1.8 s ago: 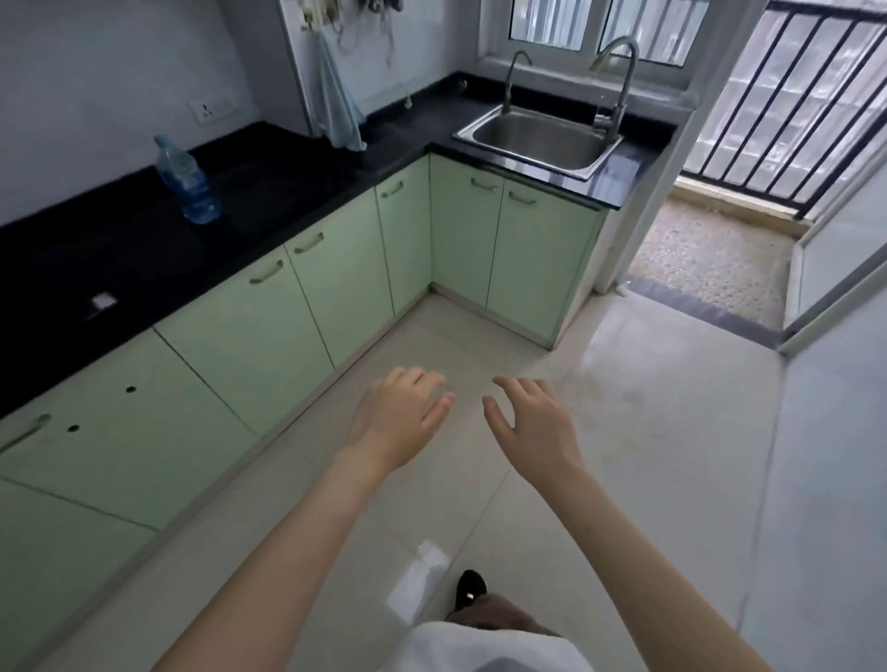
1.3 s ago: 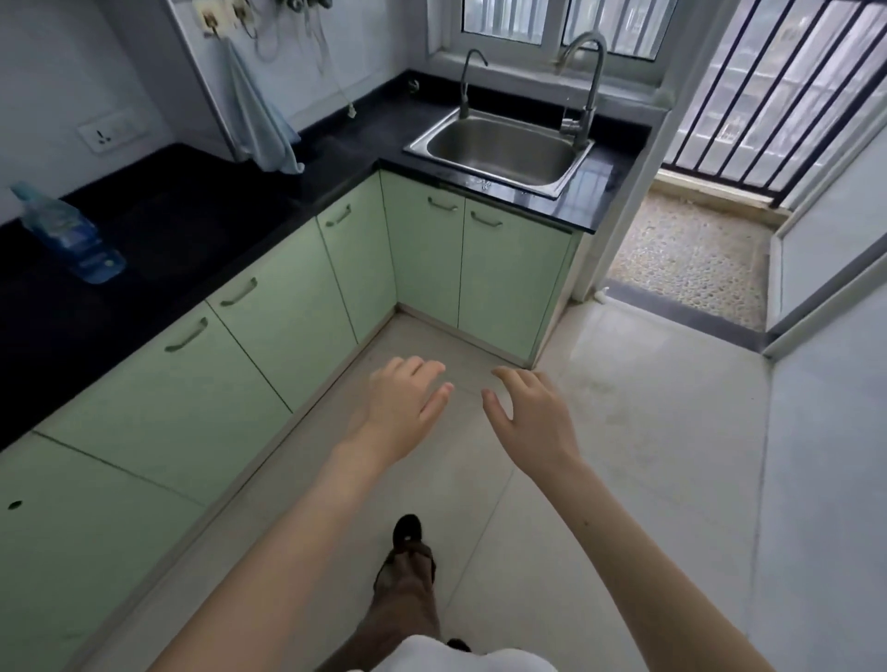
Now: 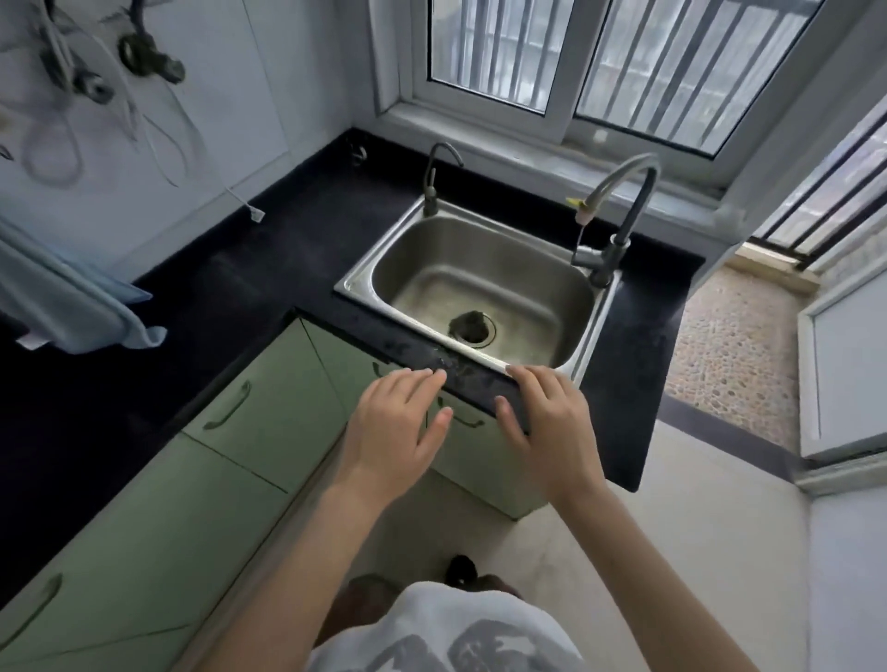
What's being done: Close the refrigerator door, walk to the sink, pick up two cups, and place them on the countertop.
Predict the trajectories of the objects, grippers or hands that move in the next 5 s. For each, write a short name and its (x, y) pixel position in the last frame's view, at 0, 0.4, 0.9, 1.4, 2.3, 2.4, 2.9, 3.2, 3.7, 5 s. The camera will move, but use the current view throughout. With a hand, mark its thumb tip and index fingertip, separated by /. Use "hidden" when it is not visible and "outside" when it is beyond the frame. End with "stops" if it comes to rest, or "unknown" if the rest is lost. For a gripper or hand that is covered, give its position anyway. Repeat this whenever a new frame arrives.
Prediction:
small glass cup with clear handle: hidden (345, 157) (345, 157) (345, 157) (345, 157) (345, 157) (345, 156) (344, 172) (344, 206) (250, 254)
small glass cup with white handle: hidden (361, 159) (361, 159) (361, 159) (361, 159) (361, 159) (364, 159) (367, 177) (369, 208) (277, 234)
left hand: (445, 406)/(439, 378) (415, 310)/(415, 296) (358, 211)/(366, 205) (340, 198)/(341, 199) (351, 148)/(328, 133) (351, 154)/(329, 140) (348, 158)/(333, 145) (348, 174)/(335, 157) (347, 213)/(333, 190) (270, 259)/(241, 241)
right hand: (504, 398)/(513, 373) (463, 326)/(477, 307) (405, 241)/(420, 227) (375, 209)/(384, 200) (356, 136)/(366, 129) (358, 142)/(367, 137) (358, 151)/(358, 159) (356, 168)/(354, 175) (360, 201)/(360, 207) (262, 240)/(264, 215)

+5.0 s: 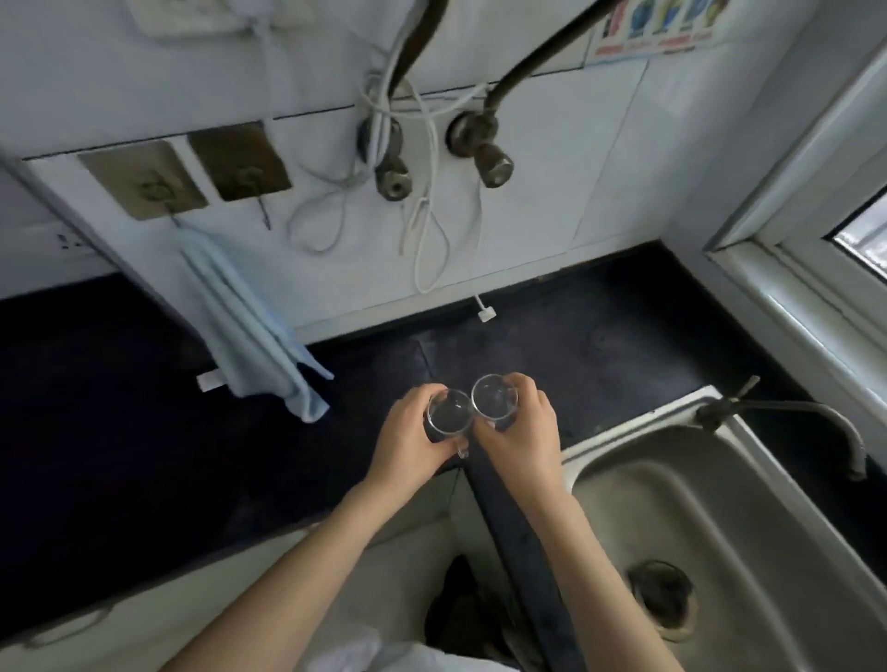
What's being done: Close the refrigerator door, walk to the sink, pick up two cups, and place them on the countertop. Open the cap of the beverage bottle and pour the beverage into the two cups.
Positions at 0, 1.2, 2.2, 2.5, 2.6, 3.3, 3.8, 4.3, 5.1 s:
small glass cup with clear handle: (449, 416) outside outside outside outside outside stops
small glass cup with white handle: (495, 399) outside outside outside outside outside stops
left hand: (468, 444)/(449, 398) outside outside outside outside outside outside outside outside
right hand: (474, 416)/(494, 384) outside (0, 505)/(10, 473) (4, 509)/(17, 473) (6, 510)/(15, 473) outside outside outside outside

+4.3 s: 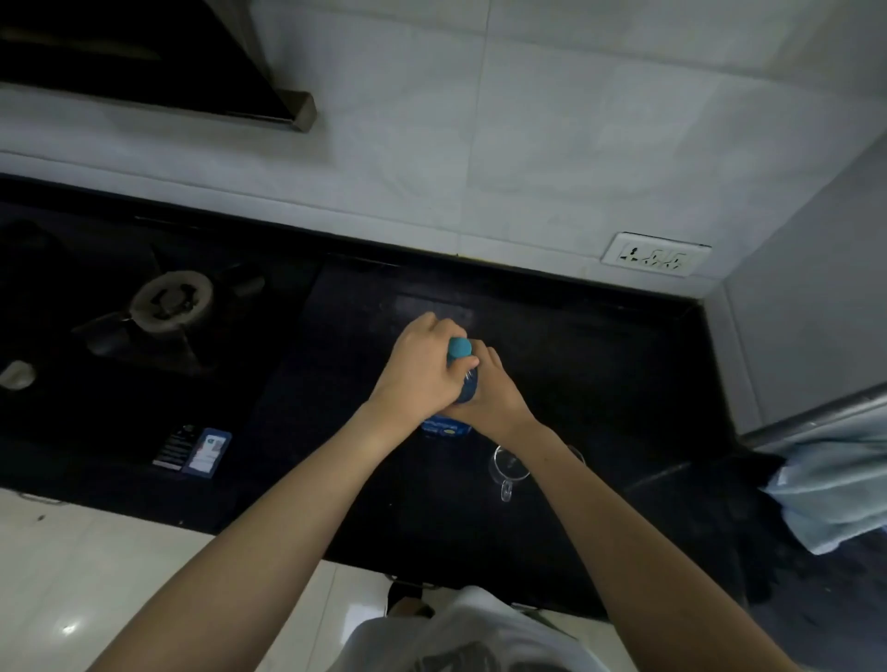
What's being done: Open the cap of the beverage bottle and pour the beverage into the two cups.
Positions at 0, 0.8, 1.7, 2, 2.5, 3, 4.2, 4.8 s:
blue bottle cap: (459, 348) (460, 344) (462, 341) (463, 340) (460, 343) (459, 342) (460, 344) (407, 363)
left hand: (472, 357)/(459, 338) (477, 351)/(455, 342) (468, 351)/(462, 331) (476, 344)/(453, 338) (474, 358)/(462, 322) (485, 352)/(472, 326) (477, 359)/(468, 318) (428, 369)/(414, 349)
right hand: (429, 408)/(447, 351) (434, 399)/(457, 345) (429, 398)/(463, 344) (439, 389)/(459, 344) (428, 398)/(462, 343) stops

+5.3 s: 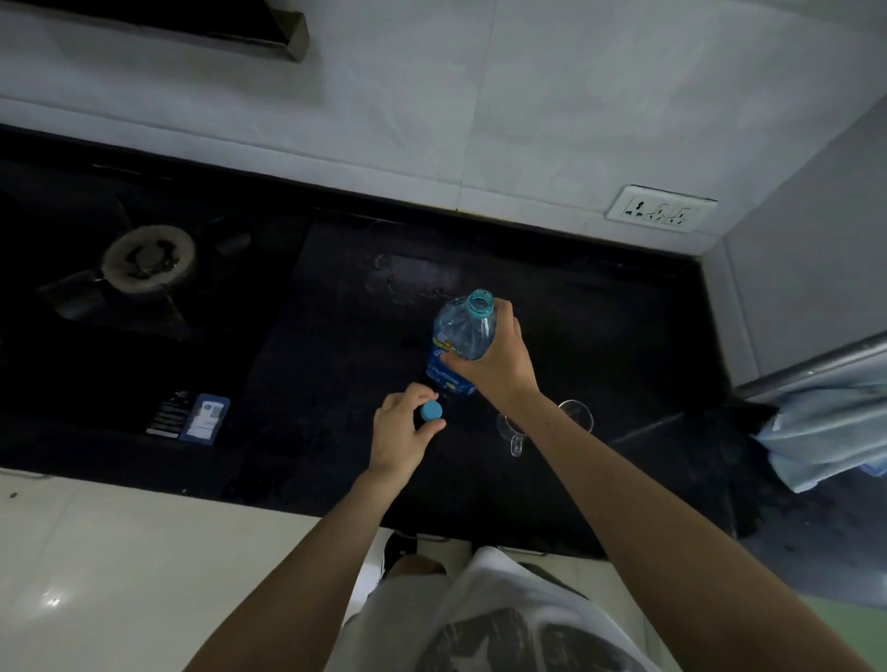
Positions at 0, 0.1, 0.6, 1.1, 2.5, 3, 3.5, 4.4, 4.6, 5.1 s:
blue plastic beverage bottle: (462, 342) (462, 342) (462, 341) (499, 304) (653, 366) (761, 325) outside outside outside outside
small glass cup with clear handle: (514, 427) (514, 427) (514, 427) (514, 427) (515, 385) (620, 292) (751, 236) (727, 244) (726, 246) (702, 256)
left hand: (443, 422)/(436, 401) (443, 427)/(436, 403) (440, 432)/(434, 402) (444, 423)/(435, 387) (532, 413)/(527, 377) (636, 341)/(642, 261) (769, 290)/(783, 168) (744, 293)/(744, 185) (753, 292)/(747, 184) (724, 299)/(718, 198)
right hand: (441, 354)/(479, 305) (441, 354)/(479, 305) (443, 355)/(479, 304) (476, 315)/(522, 267) (612, 371)/(707, 313) (690, 328)/(843, 201) (836, 236)/outside (851, 199)/outside (855, 197)/outside (844, 196)/outside

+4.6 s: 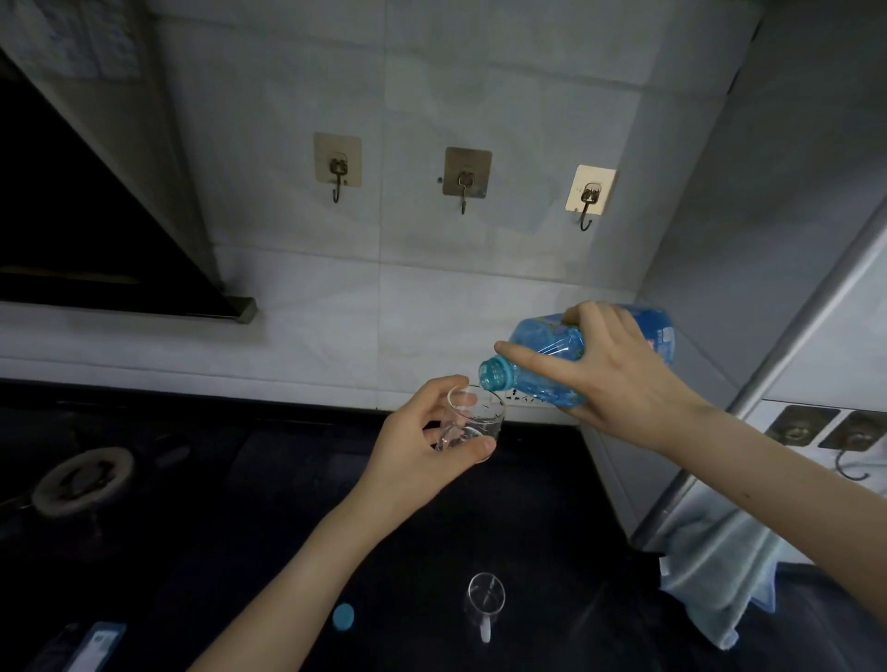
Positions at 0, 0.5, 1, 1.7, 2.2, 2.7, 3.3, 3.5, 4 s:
blue plastic beverage bottle: (579, 355) (571, 346) (572, 345) (574, 346) (574, 345) (575, 347) (565, 369) (559, 387) (542, 465)
small glass cup with clear handle: (471, 417) (463, 424) (460, 428) (460, 434) (458, 436) (457, 437) (455, 438) (455, 441) (465, 476)
left hand: (492, 442)/(474, 383) (481, 449)/(464, 391) (479, 454)/(465, 396) (479, 462)/(462, 400) (477, 464)/(459, 401) (476, 466)/(457, 403) (475, 464)/(456, 402) (474, 468)/(455, 407) (487, 506)/(468, 449)
right hand: (548, 382)/(509, 331) (544, 382)/(501, 323) (545, 378)/(500, 320) (547, 378)/(506, 321) (544, 373)/(504, 320) (545, 374)/(503, 323) (538, 398)/(494, 347) (525, 414)/(493, 362) (520, 494)/(521, 420)

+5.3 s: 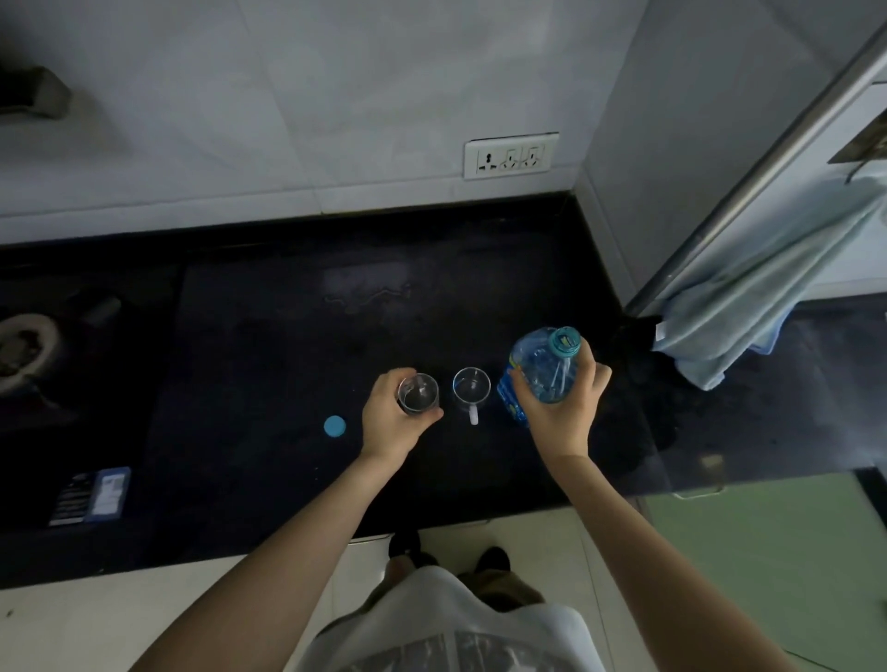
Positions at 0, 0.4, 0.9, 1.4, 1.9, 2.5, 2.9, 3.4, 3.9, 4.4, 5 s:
blue plastic beverage bottle: (538, 371) (537, 371) (539, 371) (538, 370) (539, 370) (514, 296) (512, 212) (520, 129) (531, 80) (527, 64) (549, 49)
small glass cup with white handle: (471, 388) (471, 388) (471, 388) (471, 388) (470, 375) (434, 339) (388, 296) (368, 263) (371, 257) (372, 255) (383, 253)
left hand: (443, 415)/(422, 379) (442, 419)/(423, 388) (469, 403)/(432, 350) (493, 402)/(465, 362) (489, 395)/(467, 357) (456, 367)/(438, 313) (422, 332)/(389, 238) (403, 300)/(349, 179) (407, 293)/(352, 170) (408, 292)/(360, 172) (417, 290)/(377, 179)
right hand: (511, 379)/(568, 335) (512, 377)/(569, 333) (511, 377)/(570, 333) (510, 379)/(568, 336) (512, 379)/(567, 333) (486, 331)/(514, 242) (477, 260)/(441, 153) (469, 187)/(396, 85) (484, 143)/(395, 52) (491, 118)/(389, 53) (503, 112)/(404, 36)

